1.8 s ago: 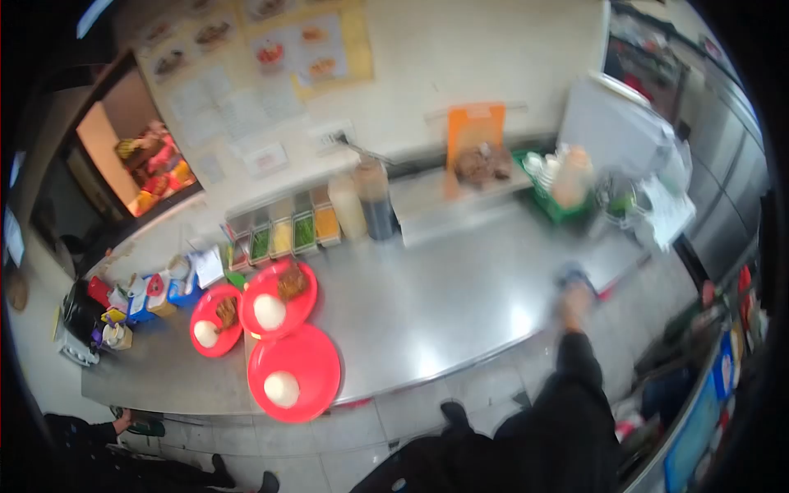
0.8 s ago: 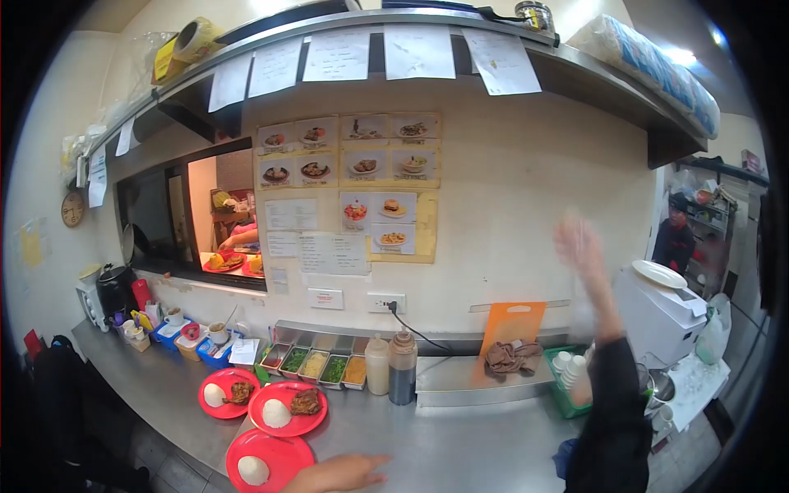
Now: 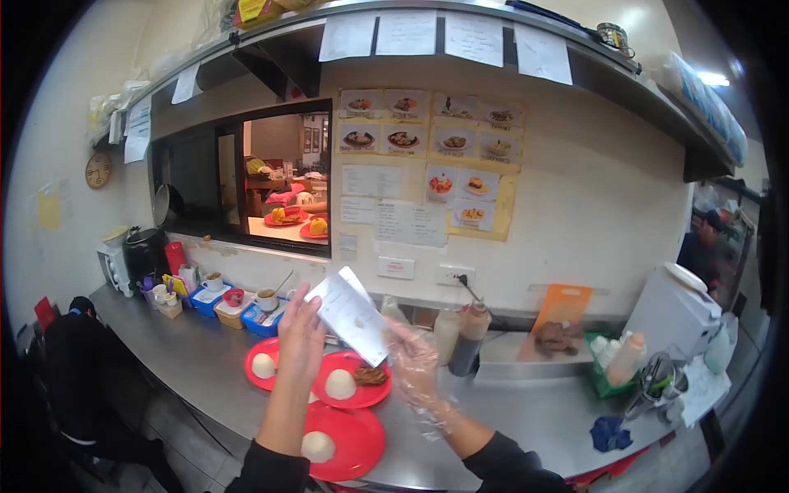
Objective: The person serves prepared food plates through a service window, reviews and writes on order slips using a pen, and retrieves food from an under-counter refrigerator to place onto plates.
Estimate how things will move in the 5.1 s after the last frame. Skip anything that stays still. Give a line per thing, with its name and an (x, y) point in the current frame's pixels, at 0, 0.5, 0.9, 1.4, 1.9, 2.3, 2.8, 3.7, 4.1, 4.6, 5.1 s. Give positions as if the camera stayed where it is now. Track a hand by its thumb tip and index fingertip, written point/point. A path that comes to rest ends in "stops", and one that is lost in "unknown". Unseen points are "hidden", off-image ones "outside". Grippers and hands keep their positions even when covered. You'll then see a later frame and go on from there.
stained handwritten order slip: (351, 318) (216, 364) (231, 362) (250, 335) (262, 311) (242, 301) (220, 288) (225, 292) stops
red pen: (408, 313) (408, 313) (312, 292) (295, 274) (234, 296) (203, 282) (218, 296) (207, 289) (215, 296) stops
printed receipt: (354, 281) (227, 352) hidden hidden hidden hidden hidden hidden hidden (224, 265) (226, 265)
left hand: (318, 300)/(310, 280) (210, 351)/(216, 345) (221, 356)/(228, 351) (243, 324)/(249, 318) (253, 294)/(261, 286) (230, 289)/(241, 276) (205, 277)/(217, 266) (209, 284)/(222, 276) (209, 281)/(221, 275) (208, 277)/(222, 277) (208, 275)/(223, 275)
right hand: (387, 334)/(385, 316) (303, 334)/(304, 338) (320, 305)/(323, 308) (308, 277)/(311, 284) (228, 278)/(235, 279) (219, 283)/(223, 287) (210, 285)/(216, 281) (211, 285)/(213, 280) (218, 290)/(218, 291) stops

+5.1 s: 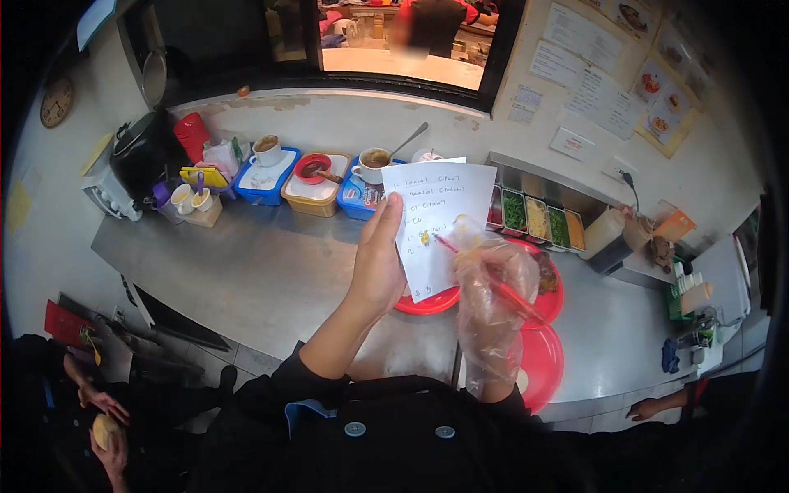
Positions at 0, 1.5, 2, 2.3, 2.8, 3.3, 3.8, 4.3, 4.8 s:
stained handwritten order slip: (435, 227) (435, 181) stops
red pen: (491, 280) (504, 188) (491, 151) (470, 167) (472, 170) stops
printed receipt: (441, 160) (482, 177) (409, 195) (415, 174) (436, 179) (560, 308) (686, 297) (714, 291) (685, 307)
left hand: (393, 191)/(422, 181) (429, 183)/(422, 161) (415, 199)/(413, 187) (409, 168)/(410, 159) (414, 155)/(434, 148) (557, 252)/(581, 231) (689, 272)/(692, 257) (723, 275)/(723, 256) (697, 304)/(701, 267)
right hand: (469, 253)/(477, 252) (492, 183)/(493, 182) (477, 149)/(479, 156) (463, 168)/(471, 170) (499, 189)/(483, 193) (569, 357)/(570, 350) unknown

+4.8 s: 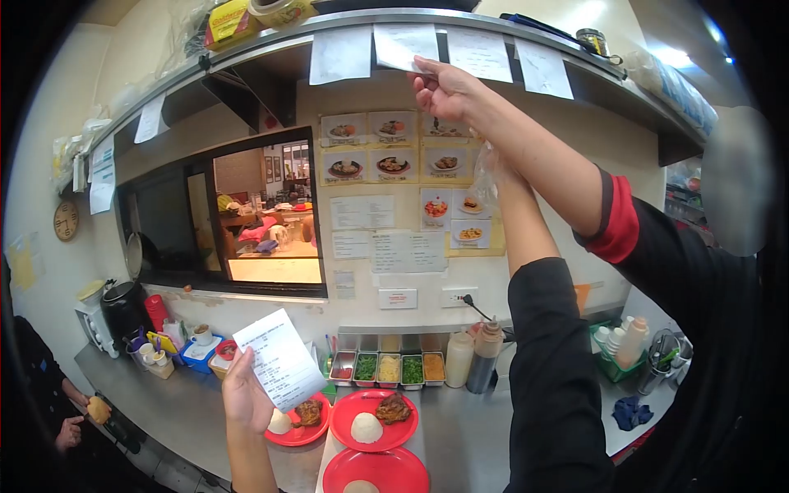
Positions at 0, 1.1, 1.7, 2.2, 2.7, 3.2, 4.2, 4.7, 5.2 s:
printed receipt: (280, 359) (279, 376) (304, 394) (351, 426) (347, 415) (267, 406) hidden hidden hidden
long handwritten order slip: (406, 47) (410, 54) (386, 392) (412, 412) (411, 415) (277, 416) (273, 378) (287, 377) (274, 374)
folded paper receipt: hidden hidden hidden hidden hidden hidden (297, 342) (300, 343) (307, 358)
left hand: (247, 345)/(259, 329) (251, 361)/(264, 345) (273, 376)/(289, 366) (331, 415)/(342, 400) (333, 410)/(341, 397) (263, 413)/(260, 407) (277, 358)/(278, 364) (291, 360)/(291, 362) (269, 352)/(271, 358)
right hand: (417, 57)/(415, 66) (424, 76)/(425, 80) (409, 420)/(413, 414) (435, 439)/(443, 435) (433, 441)/(440, 438) (306, 420)/(307, 418) (305, 335)/(304, 336) (305, 339)/(306, 341) (313, 358)/(316, 354)

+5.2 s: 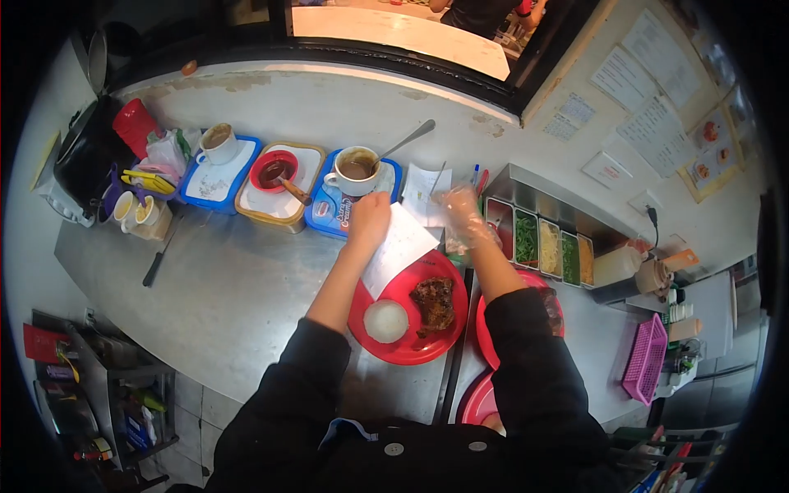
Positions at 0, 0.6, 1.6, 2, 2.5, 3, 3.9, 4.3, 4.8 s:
printed receipt: hidden (526, 302) (586, 425) (588, 434) (580, 431) (574, 427) (569, 419) (569, 416) (566, 412)
long handwritten order slip: (398, 249) (500, 369) (598, 432) (596, 435) (598, 427) (596, 427) (592, 428) (593, 426) (594, 421)
left hand: (383, 195)/(382, 202) (492, 318)/(486, 298) (590, 420)/(590, 396) (592, 429)/(598, 403) (575, 427)/(593, 401) (571, 422)/(589, 393) (571, 411)/(585, 383) (572, 406)/(585, 379) (568, 399)/(580, 374)
right hand: (440, 197)/(445, 189) (528, 377)/(530, 364) (625, 429)/(626, 425) (621, 431)/(622, 426) (626, 426)/(626, 419) (623, 426)/(622, 419) (622, 427)/(618, 421) (622, 424)/(619, 418) (623, 420)/(619, 416)

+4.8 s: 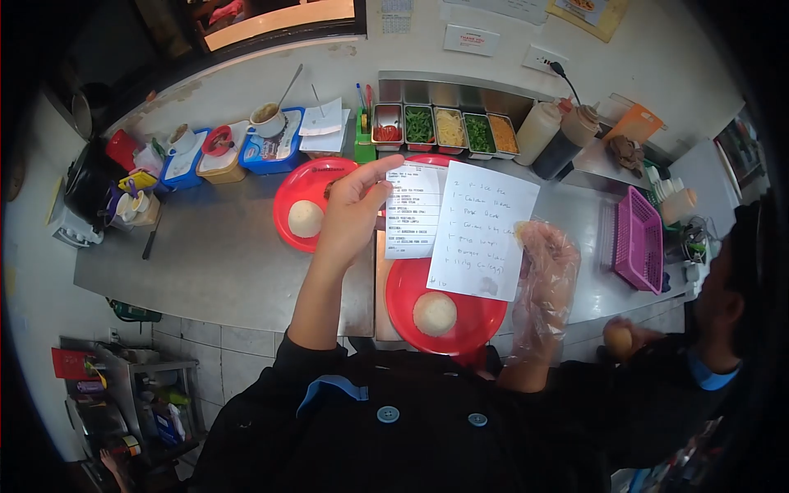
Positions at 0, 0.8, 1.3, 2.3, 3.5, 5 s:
printed receipt: (414, 211) (416, 211) (457, 196) hidden (421, 178) hidden
long handwritten order slip: (481, 230) (476, 228) (464, 252) (478, 238) (403, 220) (534, 185)
left hand: (390, 183)/(401, 159) (398, 180)/(412, 161) (446, 211)/(439, 176) (365, 131)/(352, 132) (391, 167)/(395, 160) (235, 0)/(243, 5)
right hand: (532, 225)/(527, 224) (523, 224)/(522, 223) (483, 225)/(476, 226) (493, 228)/(494, 225) (414, 207)/(414, 205) (519, 193)/(539, 204)

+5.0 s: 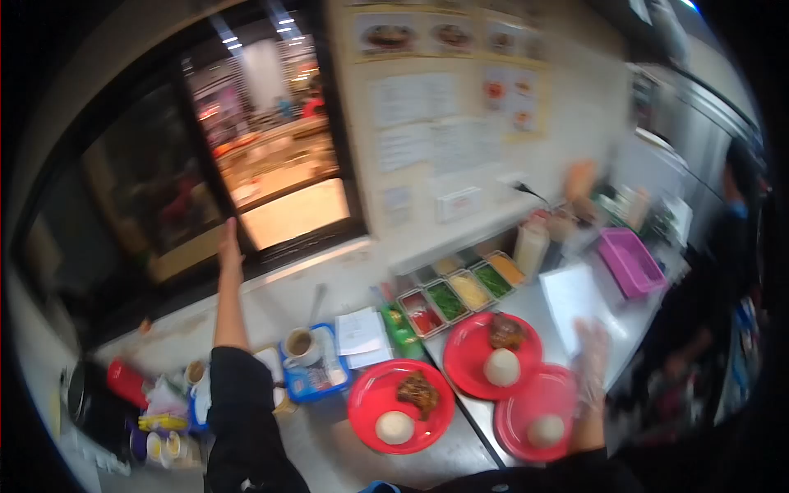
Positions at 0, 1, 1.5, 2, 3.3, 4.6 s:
long handwritten order slip: (576, 306) hidden hidden hidden outside outside
black-framed sliding window pane: (154, 185) (225, 146) stops
white order slip: hidden outside outside outside (657, 19) (661, 23)
white order slip: hidden outside outside outside (660, 28) (677, 43)

